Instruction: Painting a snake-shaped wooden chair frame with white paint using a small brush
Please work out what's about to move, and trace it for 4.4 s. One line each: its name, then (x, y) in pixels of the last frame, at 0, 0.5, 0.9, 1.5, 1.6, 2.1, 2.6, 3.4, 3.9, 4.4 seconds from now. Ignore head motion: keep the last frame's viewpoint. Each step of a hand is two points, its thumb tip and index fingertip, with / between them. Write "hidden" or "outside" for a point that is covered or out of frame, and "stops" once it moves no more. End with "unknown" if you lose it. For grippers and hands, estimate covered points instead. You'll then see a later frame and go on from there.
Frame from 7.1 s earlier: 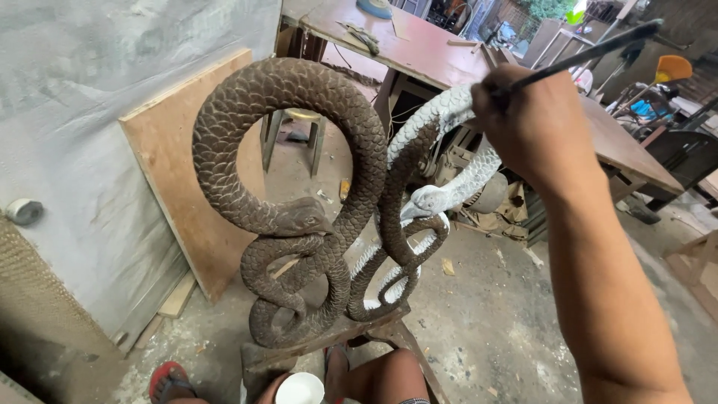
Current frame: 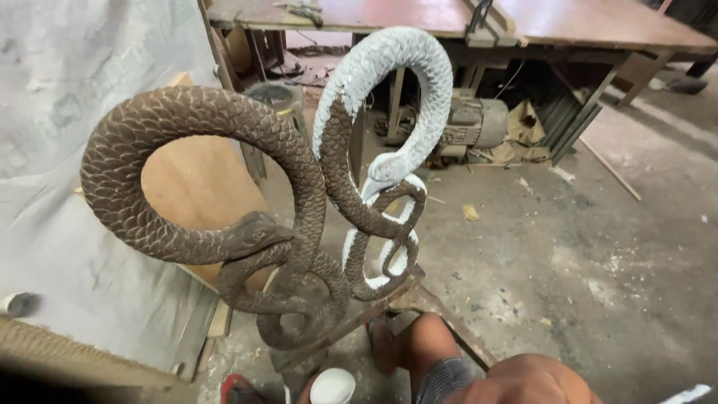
thin long-handled paintbrush: hidden hidden (396, 372) (388, 351) (383, 354) (382, 357) (409, 341) (463, 280) (449, 196) (413, 206)

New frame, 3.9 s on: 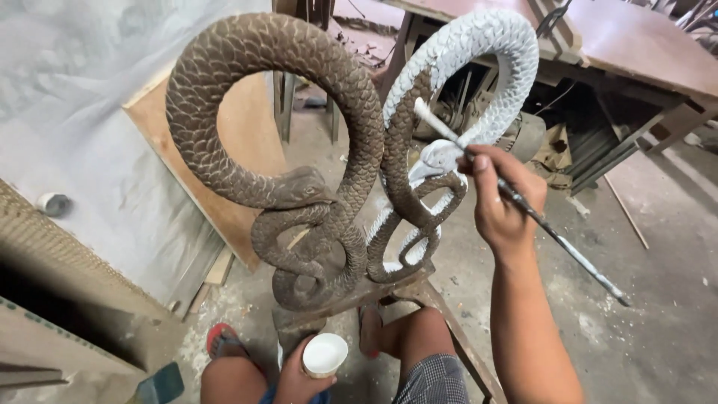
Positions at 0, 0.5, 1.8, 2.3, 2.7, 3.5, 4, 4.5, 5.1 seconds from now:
thin long-handled paintbrush: (514, 195) (477, 197) (507, 122) (528, 96) (537, 113) (541, 103) (518, 86) (545, 67) (558, 134)
right hand: (481, 157)/(471, 148) (449, 155)/(441, 143) (444, 91)/(441, 101) (469, 83)/(469, 97) (469, 79)/(459, 75) (473, 72)/(462, 84) (453, 66)/(453, 82) (466, 65)/(473, 79) (487, 92)/(474, 88)

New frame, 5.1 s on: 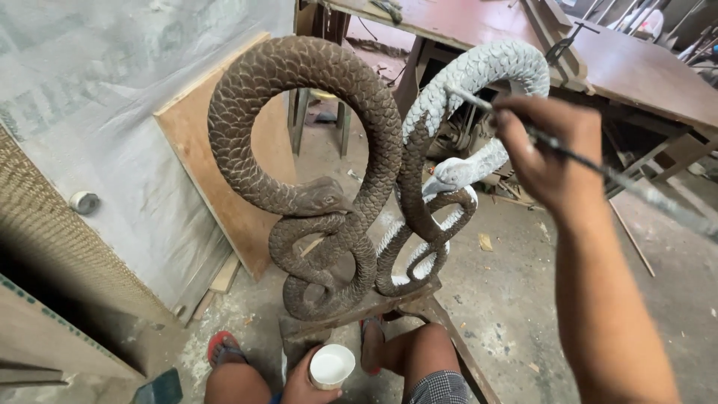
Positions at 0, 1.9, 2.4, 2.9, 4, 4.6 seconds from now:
thin long-handled paintbrush: (570, 155) (529, 206) (501, 208) (535, 233) (392, 340) (421, 337)
right hand: (503, 114)/(491, 110) (497, 154)/(484, 148) (484, 169)/(476, 153) (503, 194)/(496, 183) (358, 351)/(351, 348) (387, 345)/(384, 347)

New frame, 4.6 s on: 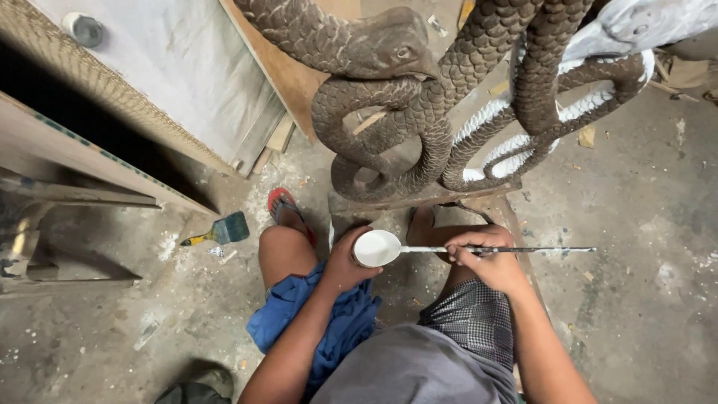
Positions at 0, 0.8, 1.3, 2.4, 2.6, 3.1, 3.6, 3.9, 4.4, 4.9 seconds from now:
small cup of white paint: (377, 248) (360, 245) (358, 247) (360, 246) stops
thin long-handled paintbrush: (494, 249) (692, 148) outside outside outside outside outside (712, 129) outside outside
left hand: (383, 270)/(371, 227) (374, 267)/(358, 230) (373, 268)/(356, 231) (375, 267)/(360, 230) (377, 266)/(363, 229) (378, 268)/(369, 229) (380, 268)/(369, 229) (379, 265)/(363, 228) stops
right hand: (449, 248)/(446, 249) (682, 111)/(640, 110) outside outside outside outside outside outside outside (712, 40)/(696, 19)

